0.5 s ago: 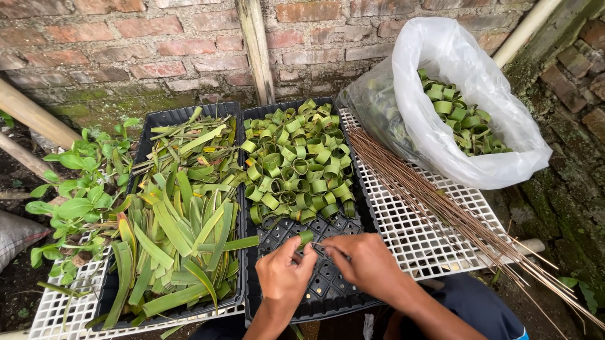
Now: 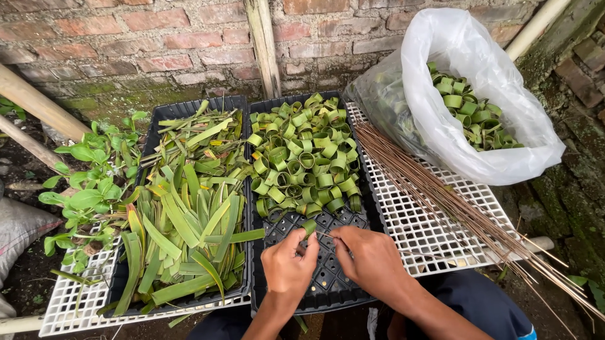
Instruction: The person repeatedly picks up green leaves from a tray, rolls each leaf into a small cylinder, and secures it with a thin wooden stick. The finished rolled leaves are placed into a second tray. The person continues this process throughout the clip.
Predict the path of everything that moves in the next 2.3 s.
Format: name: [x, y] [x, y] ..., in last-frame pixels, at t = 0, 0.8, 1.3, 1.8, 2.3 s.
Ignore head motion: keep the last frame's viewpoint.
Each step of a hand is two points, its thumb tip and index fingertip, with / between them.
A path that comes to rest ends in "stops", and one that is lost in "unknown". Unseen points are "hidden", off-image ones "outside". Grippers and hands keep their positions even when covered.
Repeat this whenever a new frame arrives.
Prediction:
rolled green leaf: [308, 228] [332, 241] [339, 246] [339, 245] hidden
left hand: [312, 234]/[309, 236] [332, 249]/[342, 242] [336, 251]/[338, 246] [334, 250]/[335, 243] [280, 178]/[287, 179]
right hand: [337, 241]/[333, 235] [331, 266]/[327, 222] [332, 267]/[326, 232] [333, 263]/[328, 235] [339, 261]/[338, 224]

